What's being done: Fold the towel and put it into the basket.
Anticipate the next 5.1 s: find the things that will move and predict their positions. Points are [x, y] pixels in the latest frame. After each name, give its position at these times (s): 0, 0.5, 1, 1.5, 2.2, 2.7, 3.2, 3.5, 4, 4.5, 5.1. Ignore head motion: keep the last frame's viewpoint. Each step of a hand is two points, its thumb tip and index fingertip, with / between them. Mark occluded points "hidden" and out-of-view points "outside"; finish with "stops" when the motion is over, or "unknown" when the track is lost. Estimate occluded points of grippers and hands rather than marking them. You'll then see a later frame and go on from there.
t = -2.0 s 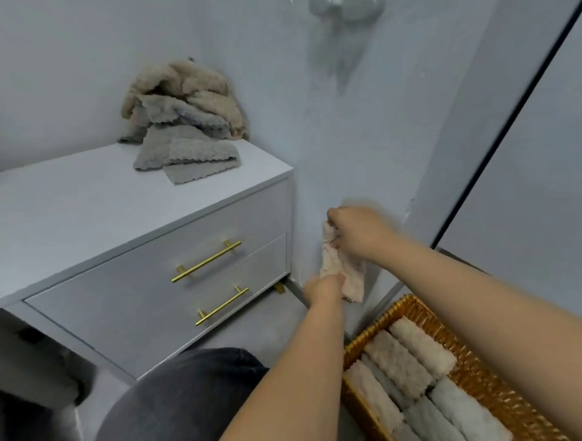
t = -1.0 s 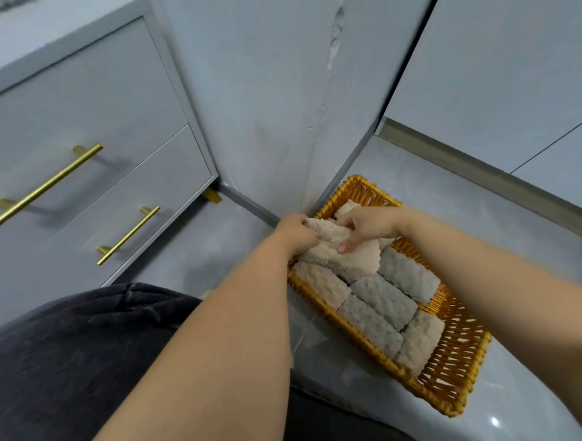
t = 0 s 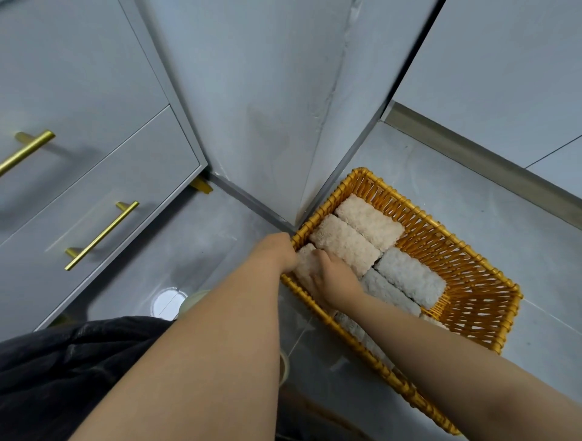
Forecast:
folded beige towel: [311, 273] [311, 275] [316, 275] [320, 283] [320, 283] hidden hidden hidden hidden hidden hidden
left hand: [286, 254]/[288, 254] [290, 257]/[289, 244] [298, 252]/[302, 219] [303, 238]/[301, 225] [141, 113]/[151, 88] outside outside outside outside outside outside
right hand: [312, 270]/[314, 249] [302, 271]/[313, 242] [311, 256]/[331, 230] [314, 243]/[329, 216] [196, 142]/[200, 107] outside outside outside outside outside outside

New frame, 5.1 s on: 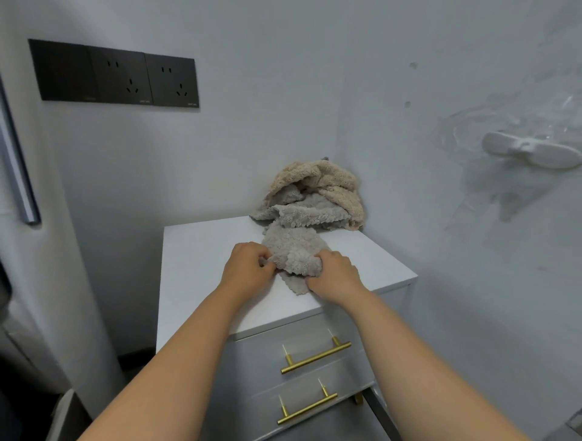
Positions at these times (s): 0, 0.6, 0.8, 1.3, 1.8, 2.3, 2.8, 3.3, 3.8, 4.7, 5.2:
grey textured towel: [295, 253] [303, 271] [307, 251] [325, 254] [315, 258] [320, 258] [317, 324] [303, 308] [292, 294] [293, 292] [292, 287]
left hand: [272, 263]/[272, 269] [283, 281]/[285, 257] [265, 255]/[266, 261] [297, 279]/[291, 246] [258, 241]/[265, 244] [261, 240]/[259, 248] [275, 263]/[252, 269] [241, 247]/[231, 255] [279, 272]/[275, 252] [280, 280]/[269, 255] [296, 297]/[290, 274]
right hand: [307, 277]/[315, 256] [337, 281]/[343, 278] [343, 269]/[347, 267] [355, 264]/[346, 253] [358, 251]/[347, 243] [395, 223]/[389, 239] [393, 253]/[402, 262] [365, 244]/[373, 249] [324, 254]/[320, 249] [326, 268]/[336, 286] [348, 255]/[341, 263]

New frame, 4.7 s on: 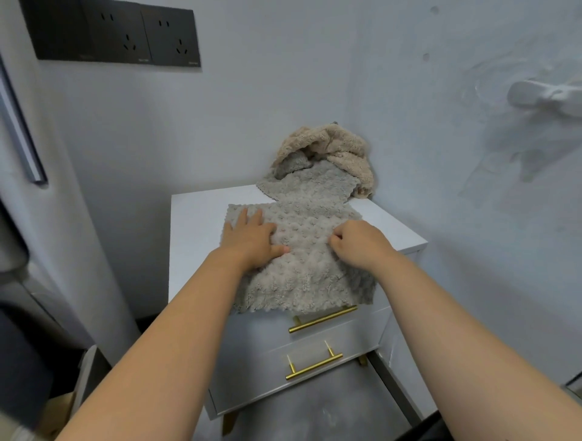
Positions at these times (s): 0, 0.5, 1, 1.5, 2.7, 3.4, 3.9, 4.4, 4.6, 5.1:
grey textured towel: [300, 258] [300, 253] [307, 253] [311, 258] [302, 241] [303, 238] [308, 236] [314, 258] [315, 255] [318, 250]
left hand: [288, 245]/[276, 221] [304, 260]/[298, 240] [314, 263]/[305, 237] [320, 262]/[319, 241] [252, 271]/[247, 260] [243, 248]/[240, 248] [243, 238]/[250, 238] [249, 243]/[259, 242] [248, 230]/[263, 224] [247, 219]/[248, 200]
right hand: [333, 234]/[344, 250] [357, 219]/[349, 227] [371, 282]/[371, 279] [379, 259]/[385, 252] [386, 255]/[370, 226] [388, 213]/[387, 228] [388, 224]/[390, 224] [389, 249]/[388, 243] [394, 249]/[387, 237] [391, 239]/[395, 235]

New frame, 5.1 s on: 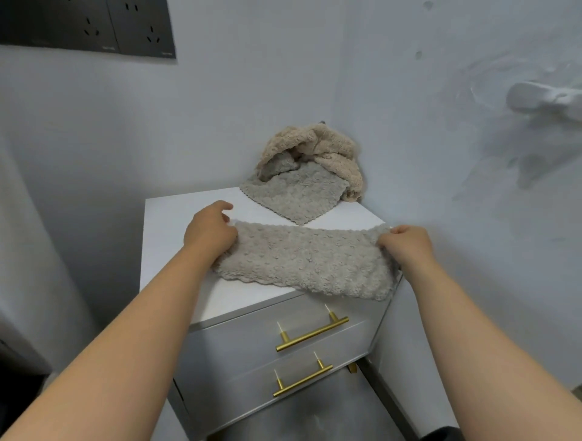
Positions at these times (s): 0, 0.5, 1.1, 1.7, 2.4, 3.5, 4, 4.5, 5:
grey textured towel: [306, 259] [314, 261] [312, 256] [313, 220] [301, 251] [300, 247] [298, 245] [300, 254] [301, 274]
left hand: [229, 227]/[230, 205] [293, 272]/[288, 235] [289, 269]/[293, 248] [247, 185]/[250, 184] [277, 272]/[270, 234] [232, 254]/[239, 250] [223, 234]/[241, 241] [266, 248]/[244, 260] [285, 245]/[277, 246]
right hand: [383, 246]/[388, 243] [365, 256]/[380, 271] [321, 293]/[325, 255] [397, 182]/[403, 176] [349, 232]/[354, 244] [381, 244]/[371, 242] [381, 242]/[391, 269] [377, 234]/[385, 236] [358, 228]/[362, 214]

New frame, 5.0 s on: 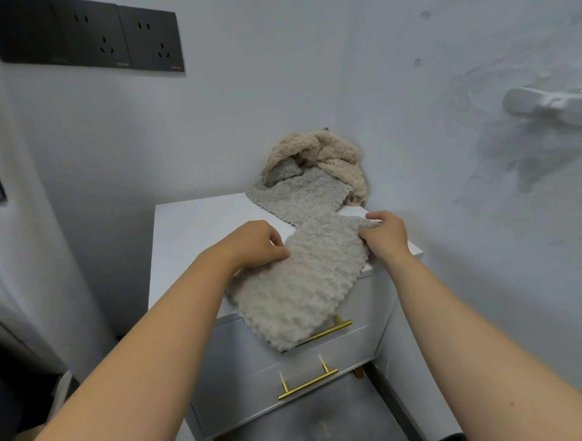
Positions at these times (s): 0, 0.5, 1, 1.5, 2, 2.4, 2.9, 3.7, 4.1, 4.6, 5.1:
grey textured towel: [305, 277] [308, 276] [306, 272] [302, 269] [302, 270] [299, 267] [314, 262] [308, 268] stops
left hand: [289, 248]/[281, 249] [298, 220]/[282, 212] [284, 218]/[275, 221] [276, 215]/[270, 210] [269, 215]/[269, 215] [257, 206]/[264, 203] [275, 219]/[266, 213] [280, 214]/[273, 218] [286, 228]/[288, 209] [283, 225]/[285, 208] [278, 224]/[277, 236]
right hand: [361, 232]/[364, 217] [343, 220]/[334, 203] [317, 212]/[321, 211] [321, 217]/[321, 209] [324, 208]/[320, 216] [308, 226]/[324, 227] [316, 218]/[330, 215] [331, 201]/[320, 203] [316, 213]/[310, 205] [302, 226]/[311, 219] [314, 224]/[324, 231]

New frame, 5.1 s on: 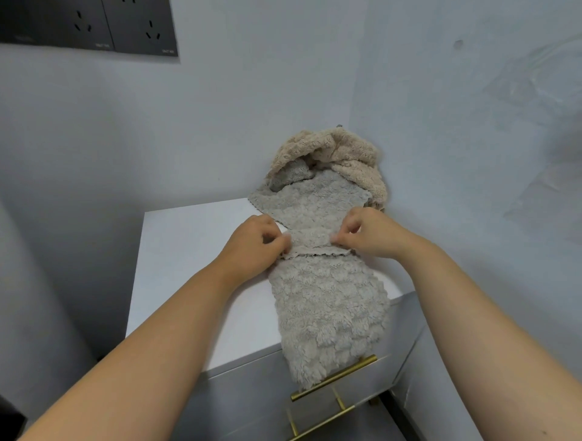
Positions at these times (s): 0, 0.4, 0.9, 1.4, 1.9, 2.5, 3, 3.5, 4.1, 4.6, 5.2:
grey textured towel: [326, 296] [324, 295] [321, 270] [325, 275] [328, 281] [324, 276] [315, 247] [322, 257] [328, 264] [324, 257] [332, 243]
left hand: [288, 238]/[287, 253] [290, 250]/[284, 240] [277, 228]/[267, 219] [281, 245]/[274, 235] [300, 241]/[280, 251] [293, 252]/[283, 245] [282, 243]/[274, 226] [291, 231]/[295, 251] [320, 262]/[314, 232] [317, 264]/[308, 244] [322, 241]/[308, 222]
right hand: [329, 237]/[341, 245] [330, 247]/[330, 230] [335, 222]/[338, 213] [344, 242]/[349, 227] [336, 237]/[355, 250] [334, 255]/[334, 247] [335, 233]/[333, 220] [343, 260]/[342, 234] [323, 248]/[326, 239] [327, 248]/[327, 243] [336, 226]/[348, 223]

